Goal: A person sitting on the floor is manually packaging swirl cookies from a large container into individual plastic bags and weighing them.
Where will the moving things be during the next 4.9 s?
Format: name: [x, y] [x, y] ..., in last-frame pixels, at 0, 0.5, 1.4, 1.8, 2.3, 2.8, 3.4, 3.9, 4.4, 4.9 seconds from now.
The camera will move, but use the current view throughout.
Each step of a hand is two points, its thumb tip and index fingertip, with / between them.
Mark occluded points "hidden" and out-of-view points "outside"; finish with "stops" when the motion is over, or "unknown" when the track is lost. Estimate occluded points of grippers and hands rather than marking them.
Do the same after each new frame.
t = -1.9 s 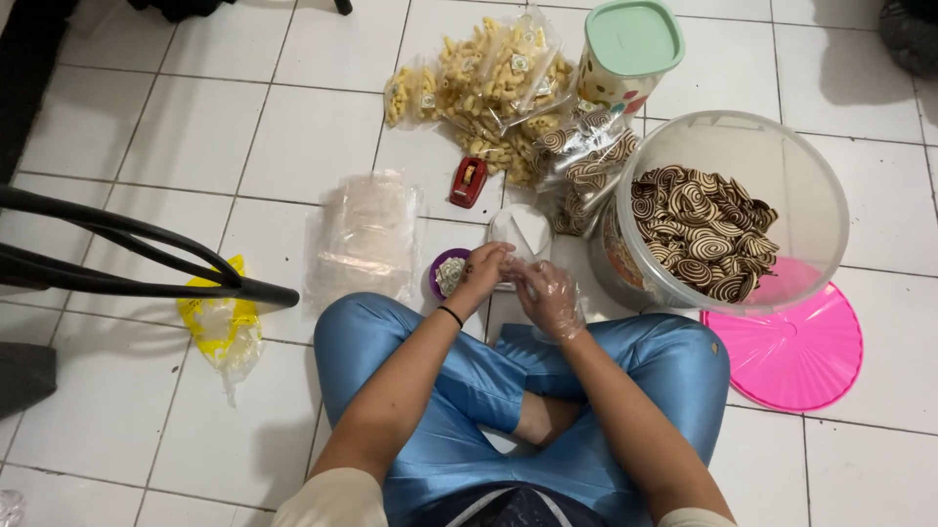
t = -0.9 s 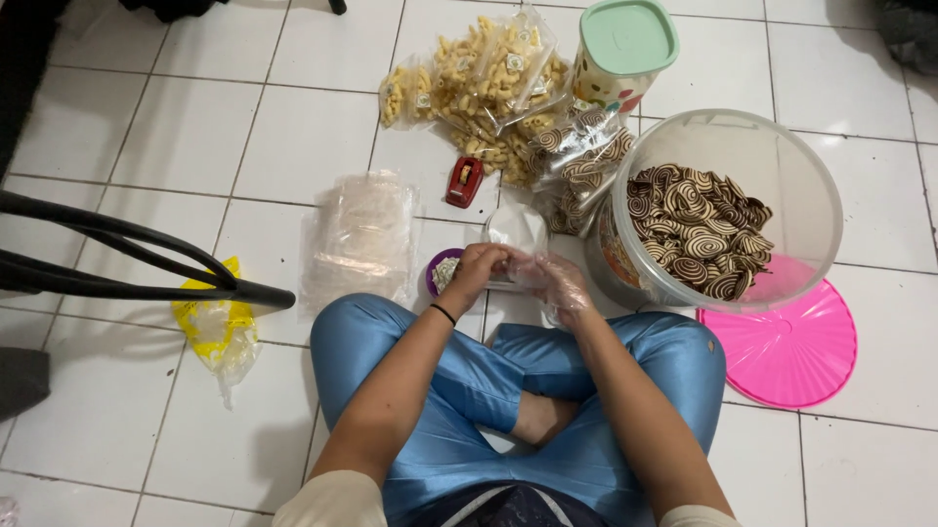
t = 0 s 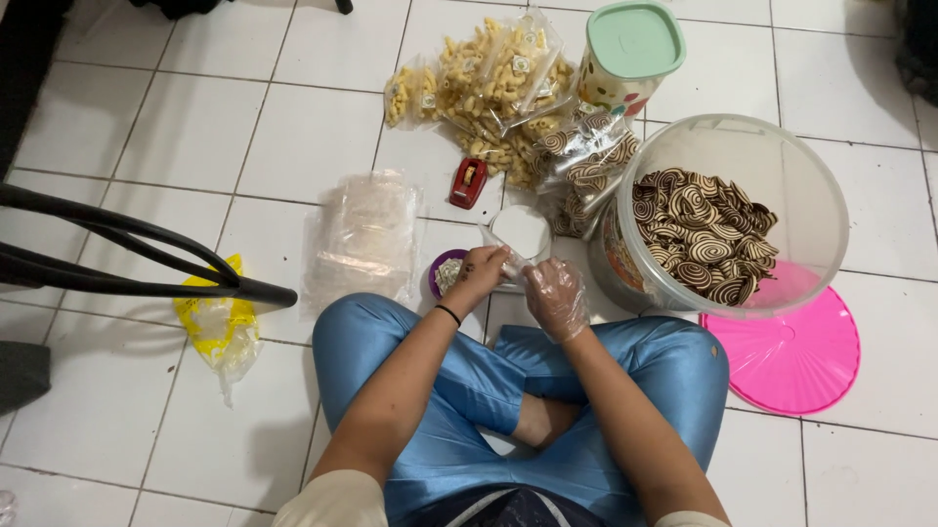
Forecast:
clear plastic bag: [507, 255] [507, 247] [508, 258] [512, 249] [517, 244] [516, 241] [521, 246] [522, 241] [523, 236] [513, 259]
left hand: [511, 248]/[513, 259] [503, 239]/[505, 267] [510, 243]/[502, 269] [505, 230]/[508, 255] [472, 238]/[480, 238] [461, 230]/[471, 232] [469, 225]/[477, 246] [479, 227]/[489, 243] [477, 228]/[487, 255] [511, 250]/[511, 271]
right hand: [526, 270]/[524, 272] [515, 286]/[519, 280] [510, 289]/[518, 286] [537, 249]/[549, 252] [553, 261]/[562, 247] [553, 255]/[567, 255] [569, 248]/[576, 249] [571, 247]/[576, 250] [545, 257]/[576, 234] [506, 292]/[515, 265]

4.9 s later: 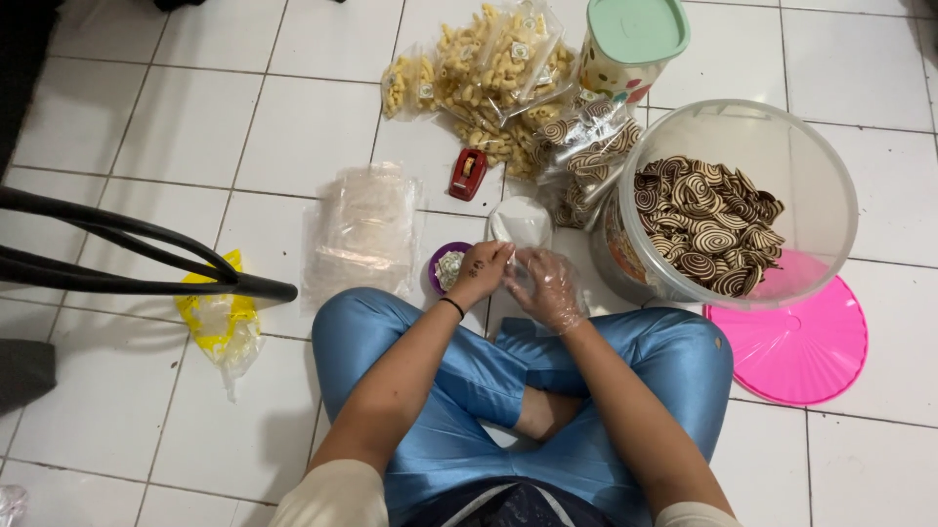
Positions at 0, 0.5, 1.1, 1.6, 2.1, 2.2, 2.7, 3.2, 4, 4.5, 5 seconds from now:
clear plastic bag: [514, 252] [516, 260] [518, 264] [524, 280] [526, 282] [527, 279] [517, 271] [520, 264] [517, 258] [525, 267] [535, 270]
left hand: [512, 243]/[513, 264] [510, 243]/[508, 264] [506, 239]/[511, 254] [515, 236]/[492, 265] [516, 264]/[502, 270] [514, 260]/[502, 265] [511, 263]/[503, 270] [511, 257]/[519, 250] [522, 264]/[534, 250] [537, 279]/[544, 266] [550, 289]/[554, 276]
right hand: [507, 285]/[516, 258] [515, 274]/[518, 260] [516, 273]/[518, 252] [518, 265]/[517, 264] [542, 260]/[538, 253] [543, 261]/[543, 249] [524, 278]/[517, 265] [516, 274]/[522, 278] [518, 284]/[513, 260] [529, 295]/[532, 288] [531, 286]/[525, 238]

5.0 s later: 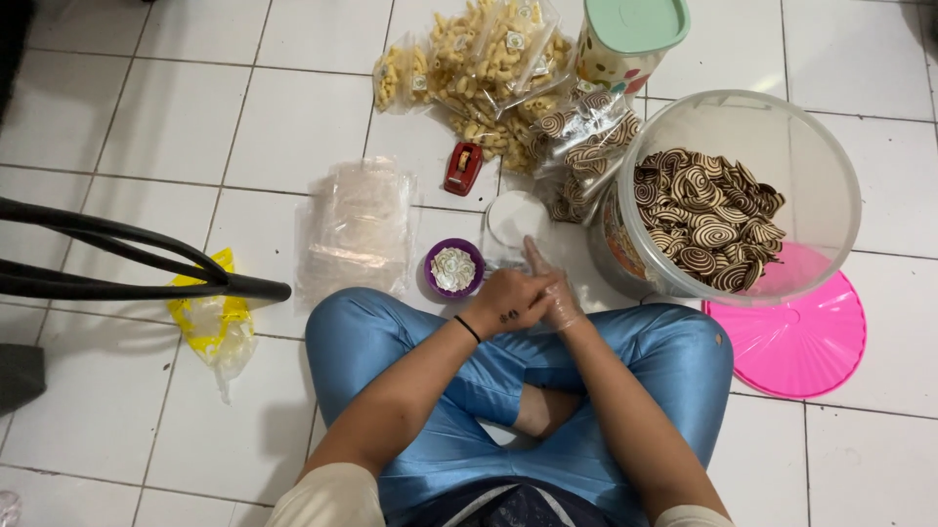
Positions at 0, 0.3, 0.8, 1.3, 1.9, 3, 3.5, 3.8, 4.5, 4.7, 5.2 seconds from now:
clear plastic bag: [533, 266] [526, 244] [533, 253] [536, 258] [536, 265] [544, 273] [551, 269] [558, 260] [547, 234] stops
left hand: [549, 286]/[552, 272] [492, 209]/[467, 200] [500, 233]/[505, 234] [506, 242]/[511, 241] [513, 242]/[518, 245] [525, 244]/[530, 242] [518, 232]/[532, 236] [504, 227]/[519, 233] [498, 229]/[512, 231] stops
right hand: [529, 282]/[523, 234] [525, 279]/[515, 253] [542, 274]/[537, 244] [548, 261]/[541, 242] [562, 247]/[540, 240] [524, 277]/[521, 238] [538, 280]/[532, 261] [562, 275]/[551, 259] [639, 209]/[659, 169] [629, 248]/[628, 193] [644, 254]/[641, 249]

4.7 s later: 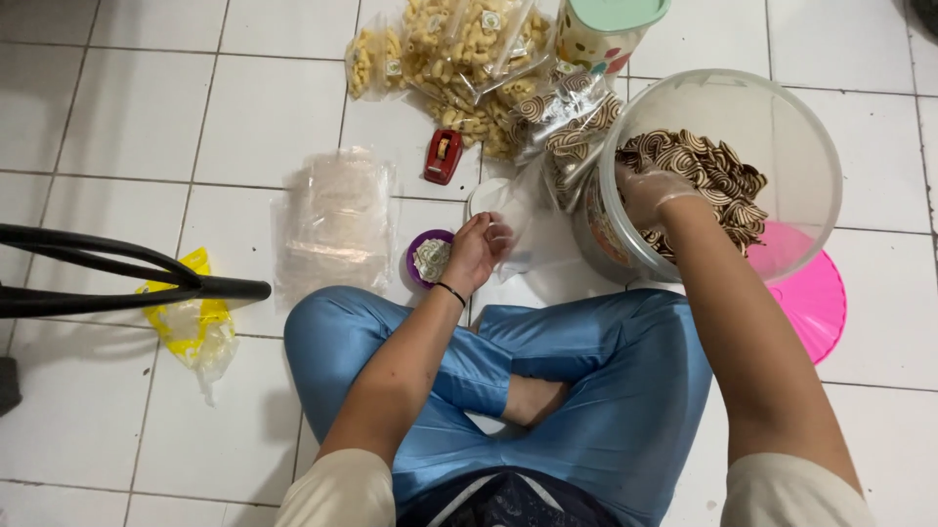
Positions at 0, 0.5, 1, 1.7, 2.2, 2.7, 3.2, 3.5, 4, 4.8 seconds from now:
handful of swirl cookies: hidden hidden hidden [648, 179] [652, 170] [626, 173] [579, 185] [574, 197] [584, 196] [506, 231]
right hand: [612, 228]/[610, 171] [627, 233]/[624, 228] [628, 240]/[631, 243] [634, 210]/[634, 188] [640, 194]/[641, 179] [617, 188]/[616, 163] [572, 195]/[572, 189] [572, 205]/[572, 198] [579, 214]/[577, 206] [520, 228]/[518, 200]

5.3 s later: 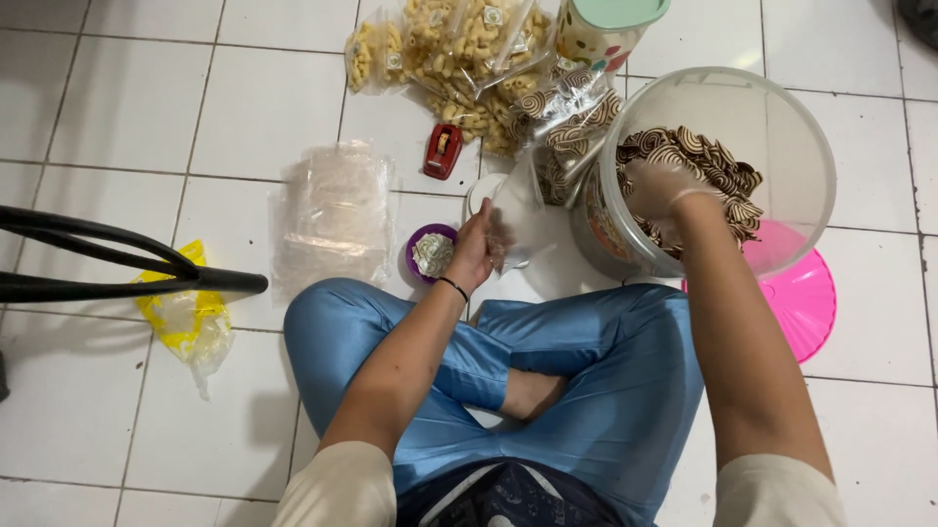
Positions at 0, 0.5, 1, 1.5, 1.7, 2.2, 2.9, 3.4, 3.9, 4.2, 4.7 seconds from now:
clear plastic bag: [517, 214] [516, 212] [515, 212] [517, 211] [516, 213] [511, 210] [504, 223] [503, 227] [486, 201] [491, 209] [519, 189]
handful of swirl cookies: hidden hidden hidden hidden hidden [630, 174] [524, 194] [521, 207] hidden hidden hidden
left hand: [489, 198]/[488, 222] [481, 196]/[492, 220] [480, 200]/[493, 218] [480, 205]/[494, 218] [480, 207]/[494, 220] [478, 210]/[493, 220] [487, 204]/[495, 214] [486, 205]/[492, 219] [448, 190]/[464, 221] [460, 191]/[463, 200] [502, 216]/[492, 200]
right hand: [618, 220]/[623, 181] [605, 230]/[603, 207] [624, 238]/[621, 218] [589, 229]/[589, 211] [589, 227]/[588, 209] [615, 194]/[616, 183] [522, 217]/[510, 184] [523, 232]/[523, 209] [510, 213]/[536, 169] [505, 229]/[516, 203] [539, 189]/[537, 193]

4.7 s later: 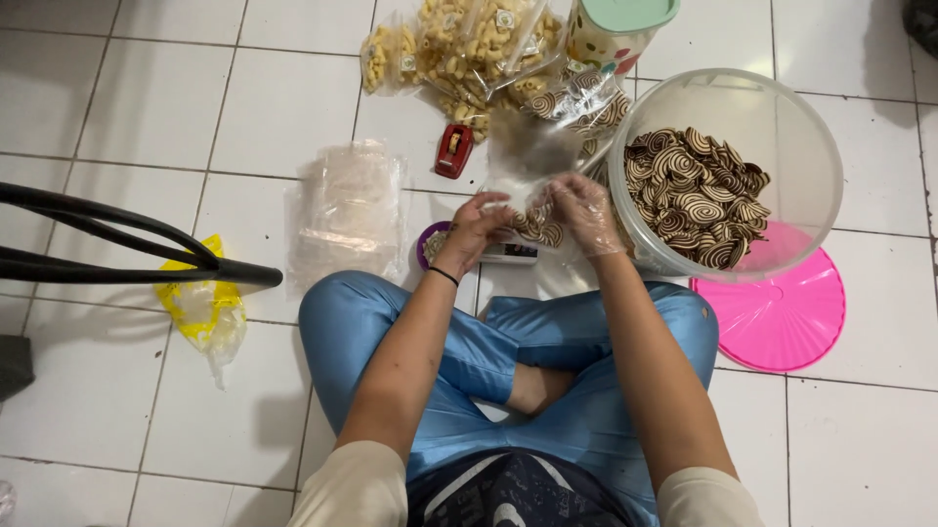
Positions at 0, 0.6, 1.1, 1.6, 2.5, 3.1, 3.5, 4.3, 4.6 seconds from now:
clear plastic bag: [528, 183] [517, 192] [507, 194] [502, 197] [502, 189] [503, 182] [508, 199] [530, 216] [536, 216]
left hand: [511, 210]/[502, 194] [480, 194]/[487, 199] [470, 196]/[459, 185] [455, 198]/[450, 193] [483, 218]/[479, 214] [476, 177]/[490, 202] [484, 182]/[473, 179] [509, 196]/[513, 197] [513, 195]/[515, 198]
right hand: [548, 182]/[546, 187] [539, 197]/[544, 191] [540, 201]/[544, 192] [552, 236]/[552, 221] [511, 208]/[510, 188] [509, 221]/[501, 201] [550, 200]/[546, 192] [676, 208]/[669, 190] [677, 203]/[664, 200]

